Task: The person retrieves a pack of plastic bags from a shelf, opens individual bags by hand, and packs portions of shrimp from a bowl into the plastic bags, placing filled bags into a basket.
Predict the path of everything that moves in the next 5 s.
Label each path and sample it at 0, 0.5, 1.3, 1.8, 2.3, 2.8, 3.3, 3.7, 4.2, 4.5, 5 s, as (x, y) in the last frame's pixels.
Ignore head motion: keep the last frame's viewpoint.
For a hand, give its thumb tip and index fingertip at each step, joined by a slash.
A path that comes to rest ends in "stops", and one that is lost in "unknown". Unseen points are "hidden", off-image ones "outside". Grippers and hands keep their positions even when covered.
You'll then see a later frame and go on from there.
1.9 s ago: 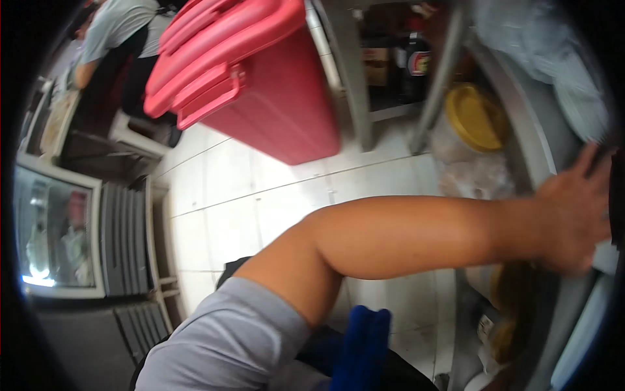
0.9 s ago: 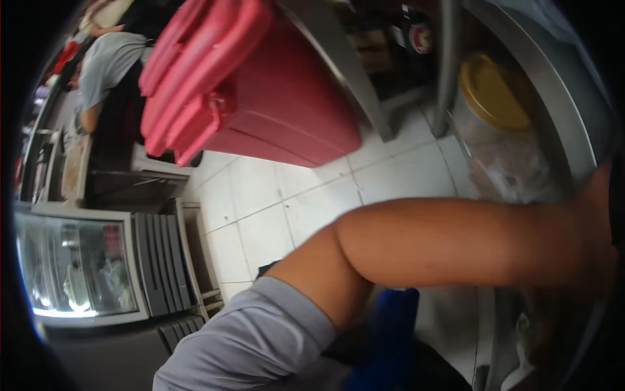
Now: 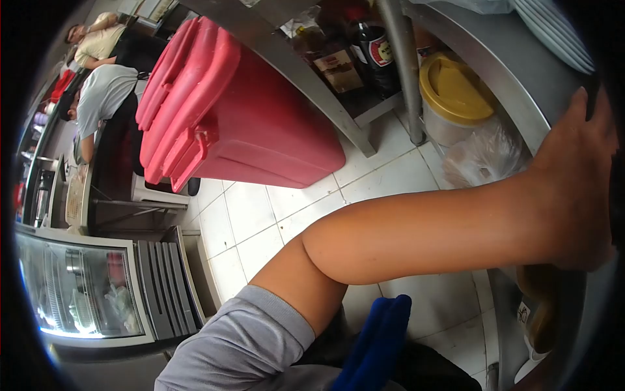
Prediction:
pack of plastic bags: hidden hidden hidden (538, 353) outside hidden (106, 348) hidden hidden hidden hidden
right hand: (555, 219)/(567, 210) (554, 229)/(563, 221) (554, 244)/(560, 237) unknown

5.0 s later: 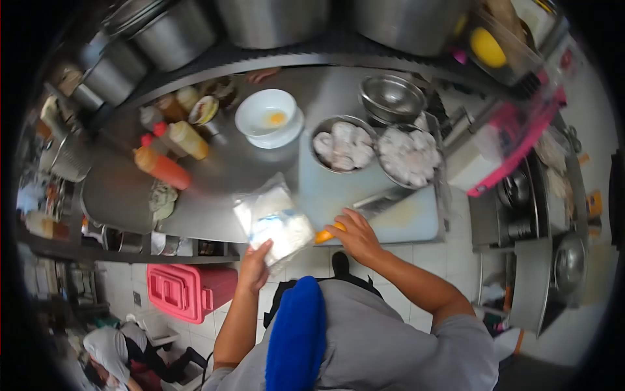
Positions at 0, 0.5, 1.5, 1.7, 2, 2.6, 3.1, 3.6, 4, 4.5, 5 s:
pack of plastic bags: (276, 221) (267, 228) (310, 223) (337, 225) (353, 213) (340, 211) stops
knife with orange handle: (355, 213) (358, 217) (415, 257) (405, 224) (402, 205) stops
white plastic basket: hidden hidden hidden hidden hidden hidden (563, 163) (563, 163) (563, 163) (560, 161) (550, 129)
left hand: (269, 242)/(270, 233) (257, 249)/(263, 239) (297, 240)/(305, 230) (324, 237)/(331, 228) (344, 226)/(347, 219) (310, 219)/(302, 205) (450, 174)/(439, 163) (526, 171)/(518, 161) (567, 151)/(561, 147) (531, 216)/(525, 217) (510, 257)/(505, 254)
right hand: (344, 235)/(330, 226) (326, 238)/(337, 223) (419, 293)/(425, 275) (410, 257)/(416, 239) (414, 226)/(420, 211) (462, 259)/(461, 254) (498, 211)/(495, 209) (532, 210)/(530, 208) (560, 168)/(562, 163) (558, 167)/(560, 166) (560, 164)/(558, 157)

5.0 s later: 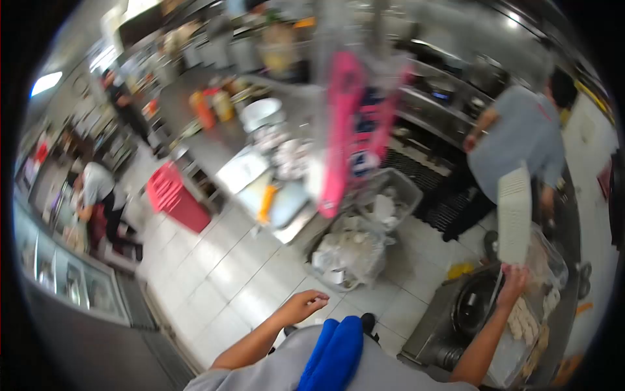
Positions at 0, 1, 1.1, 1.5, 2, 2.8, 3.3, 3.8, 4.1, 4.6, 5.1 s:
pack of plastic bags: (243, 171) (243, 171) (243, 171) (243, 171) (246, 173) (235, 160) (228, 159) (227, 160) (222, 153) (225, 155) (229, 161)
white plastic basket: (515, 215) (169, 218) (167, 202) (185, 155) (205, 137) stops
left hand: (323, 302)/(325, 299) (161, 243)/(163, 241) (158, 225)/(160, 225) (177, 166)/(177, 168) (203, 163)/(209, 163) (217, 154)/(225, 157) (219, 158)/(226, 159) (217, 161)/(223, 163) (208, 161)/(209, 152) (212, 166)/(213, 162) (213, 176)/(216, 158)
right hand: (513, 269)/(519, 261) (215, 206)/(215, 201) (222, 186)/(223, 184) (240, 174)/(241, 167) (240, 176)/(253, 171) (238, 150)/(242, 150) (217, 171)/(217, 165) (222, 168)/(223, 163) (220, 163)/(220, 160) (217, 169)/(220, 161) (223, 168)/(227, 164)

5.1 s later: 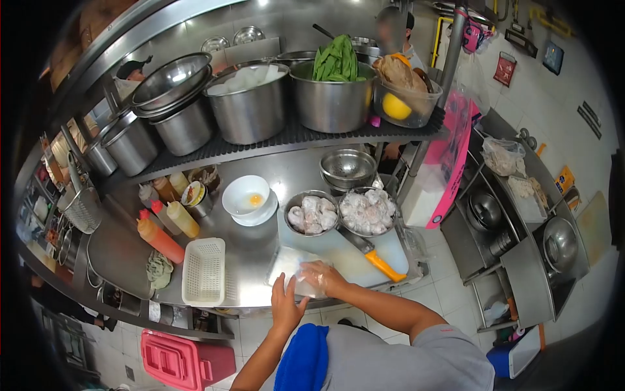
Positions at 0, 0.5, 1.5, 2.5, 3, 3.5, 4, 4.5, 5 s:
pack of plastic bags: (298, 271) (302, 266) (313, 260) (320, 266) stops
clear plastic bag: hidden hidden (338, 263) (374, 223) (325, 239) (330, 238) (317, 245) (319, 240) (309, 253)
left hand: (307, 299)/(294, 279) (311, 292)/(304, 273) (323, 278)/(324, 255) (342, 258)/(329, 237) (311, 240)/(315, 239) (321, 250)/(323, 247) (290, 246)/(296, 242) (275, 243)/(278, 246) (270, 249)/(274, 252)
right hand: (307, 282)/(303, 275) (329, 284)/(321, 269) (345, 262)/(334, 256) (385, 219)/(379, 215) (332, 230)/(332, 230) (344, 220)/(350, 229) (344, 234)/(343, 232) (364, 224)/(363, 225) (346, 246)/(344, 238)

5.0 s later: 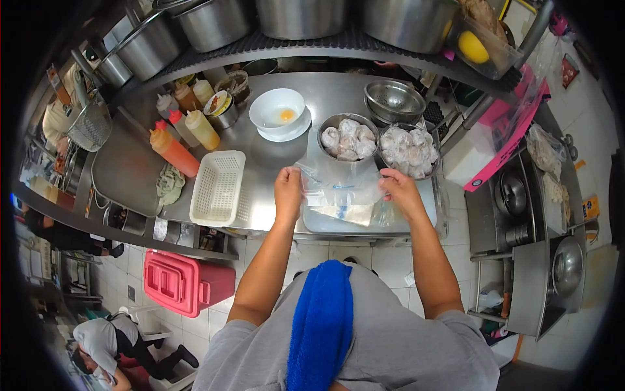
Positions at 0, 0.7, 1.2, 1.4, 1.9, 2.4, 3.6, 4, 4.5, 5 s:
clear plastic bag: (340, 182) (309, 193) (268, 215) (266, 223) (234, 237) (244, 219) (244, 205) (257, 208) stops
left hand: (297, 169)/(300, 174) (295, 198)/(296, 195) (273, 237)/(266, 224) (264, 243)/(261, 237) (224, 255)/(228, 255) (219, 233)/(222, 233) (229, 218)/(223, 207) (241, 219)/(240, 213) (246, 219)/(243, 212) (243, 205)/(244, 199)
right hand: (383, 182)/(381, 174) (328, 204)/(329, 188) (294, 217)/(291, 217) (279, 237)/(277, 233) (254, 234)/(252, 237) (256, 219)/(253, 224) (264, 214)/(264, 203) (273, 199)/(269, 191) (301, 160)/(303, 150) (346, 133)/(349, 116)

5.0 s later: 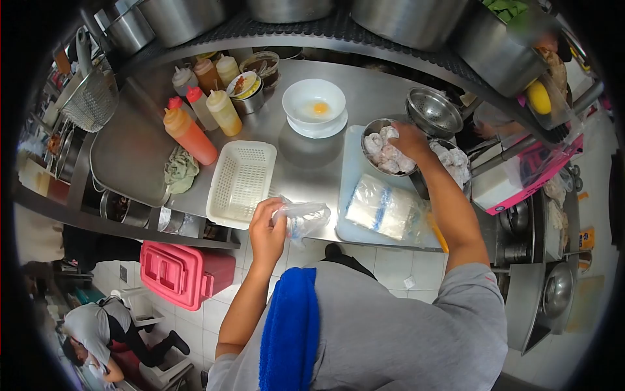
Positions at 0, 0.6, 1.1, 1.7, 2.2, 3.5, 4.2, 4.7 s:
clear plastic bag: (303, 218) (313, 197) (313, 195) (300, 194) (306, 196) (305, 202) (304, 201) (300, 198)
portion of raw shrimp: (395, 134) (384, 144) (317, 202) (299, 198) (307, 201) (306, 204) (306, 204) hidden
portion of raw shrimp: hidden hidden hidden hidden hidden (373, 143) (377, 133) (321, 210)
left hand: (284, 214)/(285, 206) (294, 190)/(293, 185) (307, 198)/(308, 187) (303, 220)/(298, 203) (297, 204)/(303, 211) (316, 228)/(294, 214) (301, 223)/(291, 216) (302, 214)/(296, 211)
right hand: (391, 142)/(394, 124) (389, 142)/(376, 140) (313, 194)/(305, 192) (296, 206)/(296, 188) (311, 212)/(309, 202) (372, 147)/(371, 126) (377, 136)/(378, 126) (329, 206)/(321, 198)

